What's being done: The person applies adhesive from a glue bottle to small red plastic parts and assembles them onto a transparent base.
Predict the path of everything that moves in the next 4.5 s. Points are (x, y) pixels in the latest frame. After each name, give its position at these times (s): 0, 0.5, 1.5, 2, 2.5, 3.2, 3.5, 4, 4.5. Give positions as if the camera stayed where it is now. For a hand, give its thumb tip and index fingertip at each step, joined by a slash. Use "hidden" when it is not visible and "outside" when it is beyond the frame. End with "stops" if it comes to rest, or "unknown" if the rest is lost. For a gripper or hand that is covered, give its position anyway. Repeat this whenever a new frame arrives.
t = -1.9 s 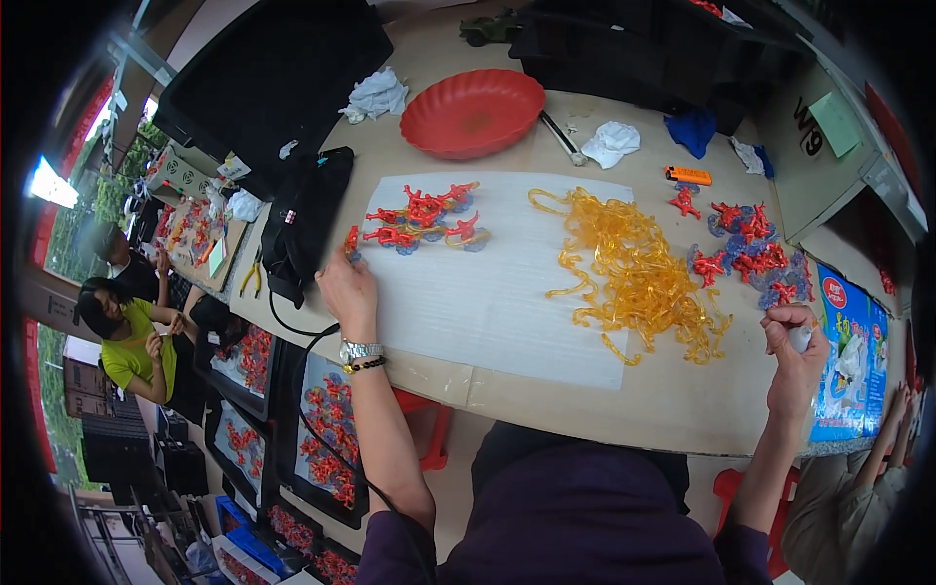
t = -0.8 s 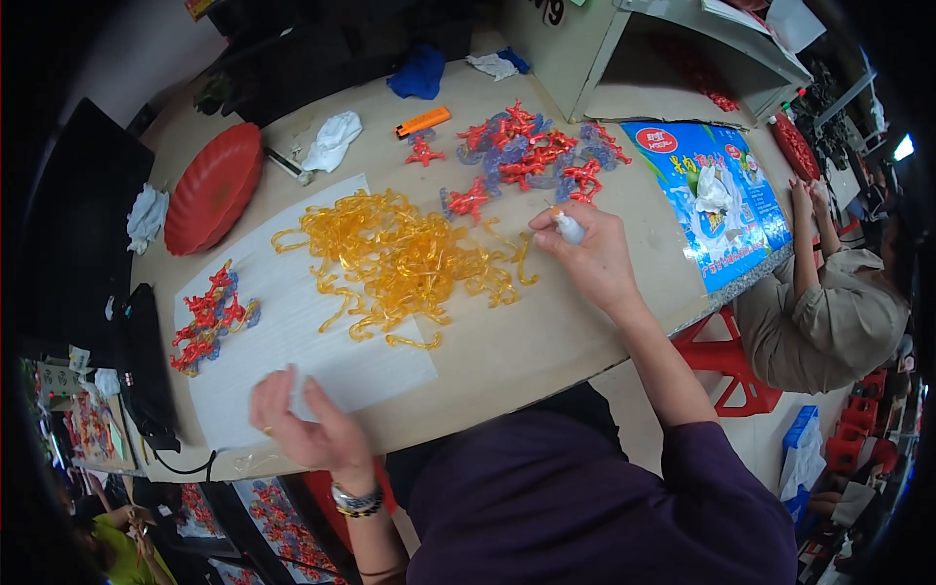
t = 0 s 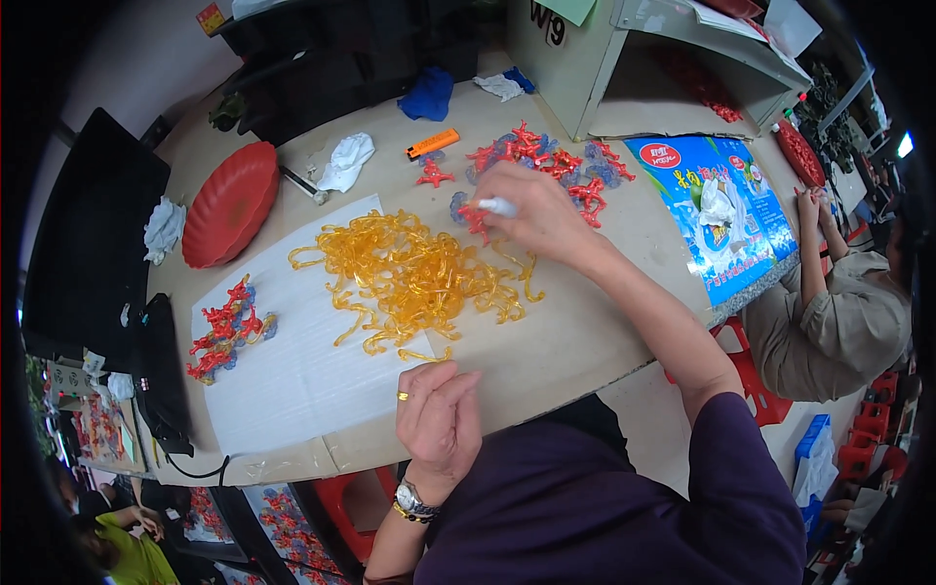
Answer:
white glue bottle with orange tip: (497, 206) (523, 238) (539, 324) (527, 348) (523, 362) (517, 366) (517, 364) (517, 368) (497, 382)
red plastic figure on translucent blue base: (471, 215) (472, 288) (422, 369) (420, 378) (419, 380) (419, 380) (420, 380) (428, 377) (439, 384)
left hand: (465, 383)/(471, 377) (472, 349)/(438, 303) (423, 386)/(433, 346) (425, 388)/(419, 360) (418, 390)/(414, 361) (417, 390)/(417, 366) (416, 393)/(415, 367) (408, 385)/(425, 368) (407, 380)/(442, 376)
right hand: (490, 217)/(483, 200) (484, 277)/(484, 260) (533, 343)/(524, 300) (531, 363)/(535, 335) (526, 371)/(528, 349) (525, 376)/(522, 355) (526, 376)/(523, 353) (526, 378)/(523, 357) (514, 388)/(513, 379)

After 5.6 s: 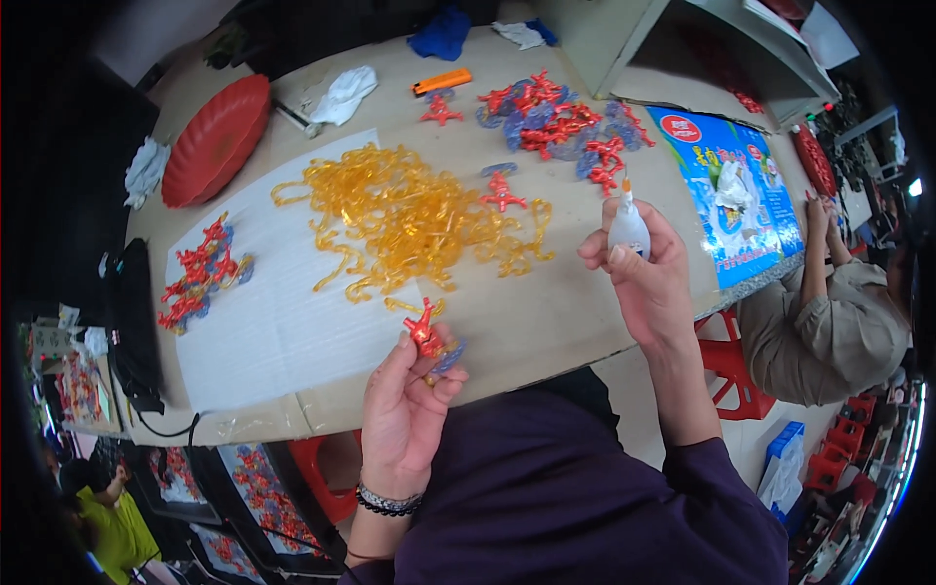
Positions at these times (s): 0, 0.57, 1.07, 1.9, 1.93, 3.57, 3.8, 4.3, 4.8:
white glue bottle with orange tip: (629, 230) (553, 234) (599, 224) (575, 296) (576, 296) (540, 311) (533, 315) (533, 313) (545, 341)
red plastic figure on translucent blue base: (430, 341) (427, 340) (439, 337) (440, 336) (439, 335) (449, 337) (452, 339) (457, 340) (462, 342)
curved translucent yellow plastic piece: hidden hidden (546, 243) (509, 325) (509, 323) (458, 337) (454, 344) (453, 351) (454, 361)
left hand: (397, 337)/(429, 325) (395, 343)/(420, 321) (408, 339)/(432, 319) (417, 346)/(437, 322) (423, 351)/(439, 322) (467, 384)/(443, 329) (471, 384)/(452, 334) stops
right hand: (609, 246)/(612, 203) (555, 230)/(537, 223) (563, 227)/(561, 216) (517, 316)/(516, 302) (516, 317)/(517, 303) (491, 352)/(489, 330) (487, 356)/(482, 335) (487, 359)/(488, 337) (501, 353)/(507, 351)

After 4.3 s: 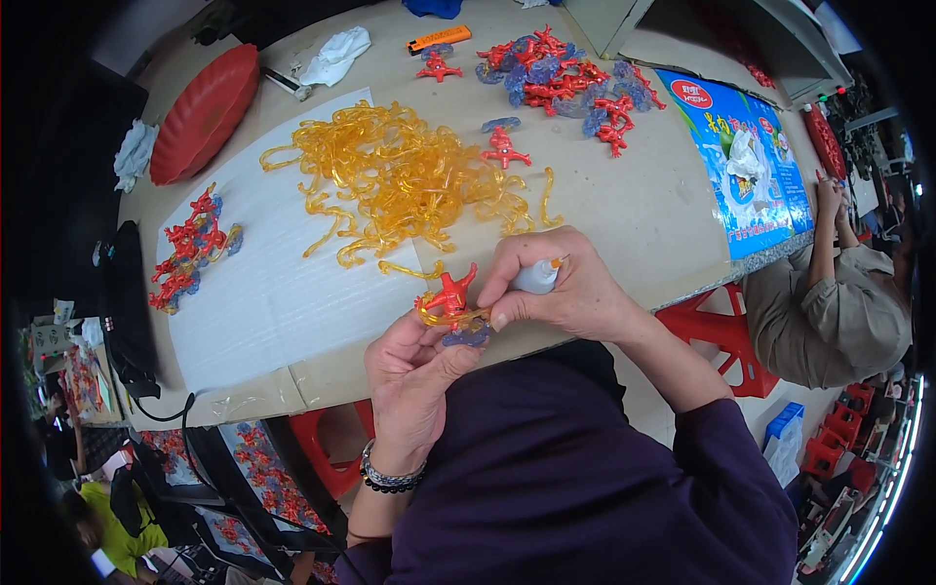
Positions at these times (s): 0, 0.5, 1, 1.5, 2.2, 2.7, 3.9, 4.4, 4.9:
white glue bottle with orange tip: (537, 276) (550, 307) (558, 308) (540, 340) (551, 308) (535, 300) stops
red plastic figure on translucent blue base: (455, 306) (460, 308) (453, 299) (449, 294) (451, 292) (463, 300) (474, 308) (471, 309) (465, 305)
left hand: (477, 353)/(462, 297) (475, 354)/(455, 299) (459, 345)/(456, 289) (447, 341)/(449, 285) (454, 341)/(443, 283) (471, 345)/(476, 285) (460, 328)/(444, 324) (459, 327)/(444, 321) (456, 326)/(440, 317)
right hand: (487, 326)/(489, 302) (502, 319)/(509, 317) (498, 320)/(490, 300) (481, 324)/(480, 291) (497, 328)/(495, 273) (508, 304)/(500, 308) (501, 317)/(514, 315) (496, 314)/(511, 313) (492, 311)/(501, 313)

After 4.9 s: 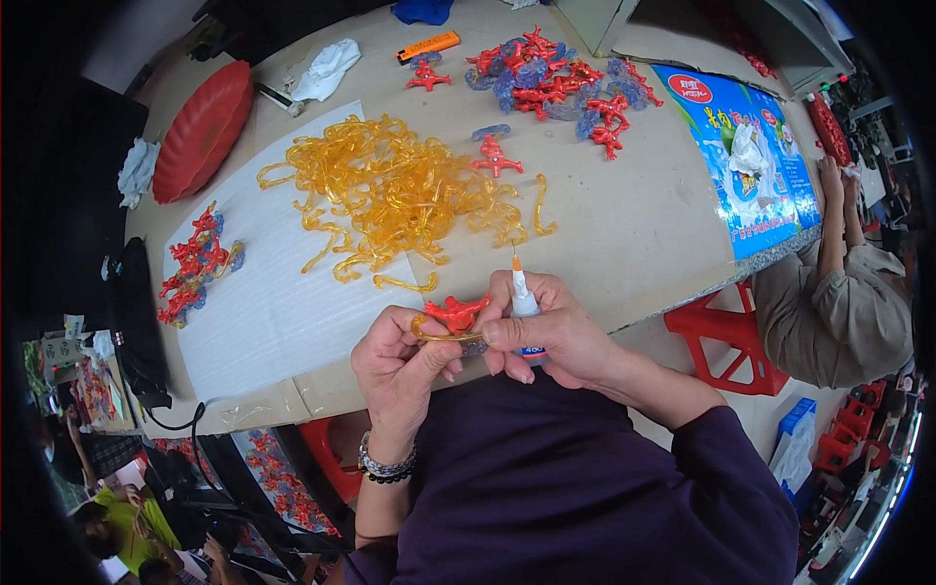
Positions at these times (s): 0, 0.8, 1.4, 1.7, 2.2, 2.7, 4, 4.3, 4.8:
white glue bottle with orange tip: (525, 313) (525, 319) (528, 323) (526, 321) (565, 276) (572, 289) (502, 323) stops
red plastic figure on translucent blue base: (459, 317) (455, 323) (455, 331) (457, 328) (442, 306) (459, 307) (466, 302) stops
curved translucent yellow plastic piece: (443, 335) (439, 339) (439, 345) (438, 340) (426, 323) (455, 327) (473, 326) stops
left hand: (451, 337)/(436, 328) (453, 339)/(427, 329) (455, 343)/(445, 316) (459, 344)/(464, 318) (433, 317)/(412, 297) (436, 322)/(434, 297) (449, 328)/(443, 314) stops
right hand: (485, 323)/(495, 325) (484, 337)/(484, 332) (487, 352)/(487, 336) (487, 346)/(488, 336) (535, 301)/(539, 243) (560, 309)/(575, 278) (538, 345)/(527, 338) stops

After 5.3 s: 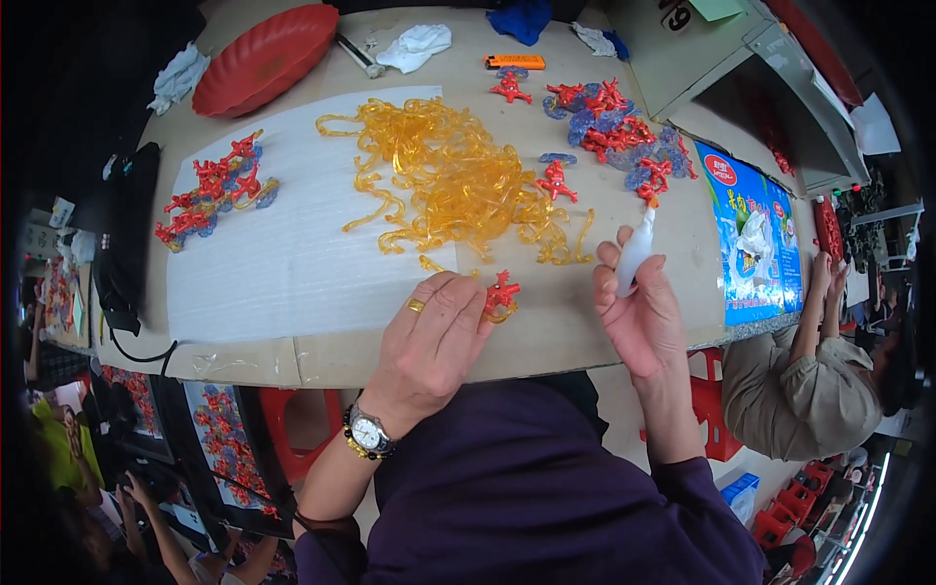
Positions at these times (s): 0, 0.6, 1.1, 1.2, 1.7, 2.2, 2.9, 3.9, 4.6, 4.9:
white glue bottle with orange tip: (635, 254) (583, 305) (604, 324) (608, 329) (612, 360) (617, 386) (612, 400) (644, 348) (640, 350) (639, 338)
red plastic figure on translucent blue base: (500, 294) (531, 294) (555, 320) (560, 322) (559, 333) (559, 349) (556, 364) (585, 340) stops
curved translucent yellow plastic piece: (500, 314) (499, 295) (527, 330) (530, 333) (524, 333) (535, 352) (537, 374) (572, 359) (568, 352) (573, 351)
left hand: (481, 316)/(481, 293) (517, 316)/(513, 295) (538, 348)/(520, 298) (535, 346)/(517, 305) (517, 336)/(513, 324) (530, 355)/(531, 342) (530, 376)/(538, 358) (564, 361)/(565, 347) (557, 354)/(554, 348) (563, 358)/(561, 352)
right hand: (646, 262)/(622, 234) (518, 343)/(531, 284) (538, 344)/(552, 307) (542, 341)/(558, 307) (541, 349)/(566, 320) (559, 364)/(568, 344) (559, 363)/(561, 360) (576, 330)/(592, 334) (589, 334)/(586, 330) (570, 335)/(588, 329)

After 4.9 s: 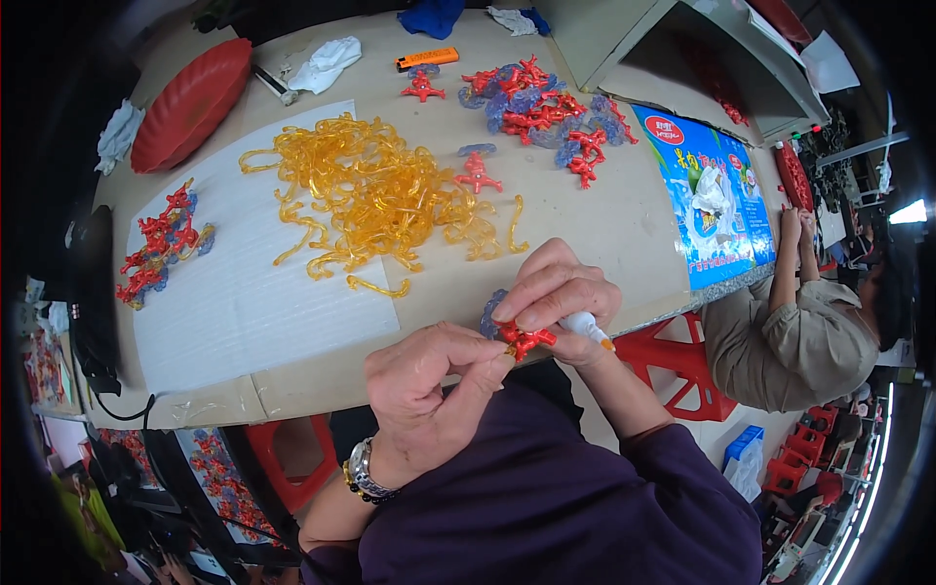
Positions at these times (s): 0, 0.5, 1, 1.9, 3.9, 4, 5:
white glue bottle with orange tip: (582, 325) (580, 321) (565, 281) (524, 331) (576, 384) (576, 382) (580, 358)
red plastic figure on translucent blue base: (518, 332) (516, 328) (528, 321) (549, 286) (525, 333) (523, 332) (523, 317)
curved translucent yellow plastic piece: (510, 350) (506, 341) (531, 333) (572, 265) (508, 358) (507, 357) (512, 345)
left hand: (500, 359)/(495, 354) (498, 348)/(491, 349) (519, 364)/(487, 330) (527, 353)/(500, 308) (483, 357)/(490, 355) (485, 358)/(492, 353) (498, 342)/(497, 338)
right hand: (507, 333)/(522, 325) (505, 332)/(517, 320) (532, 348)/(528, 313) (565, 287)/(530, 264) (506, 356)/(519, 353) (508, 354)/(520, 350) (508, 327)/(528, 333)

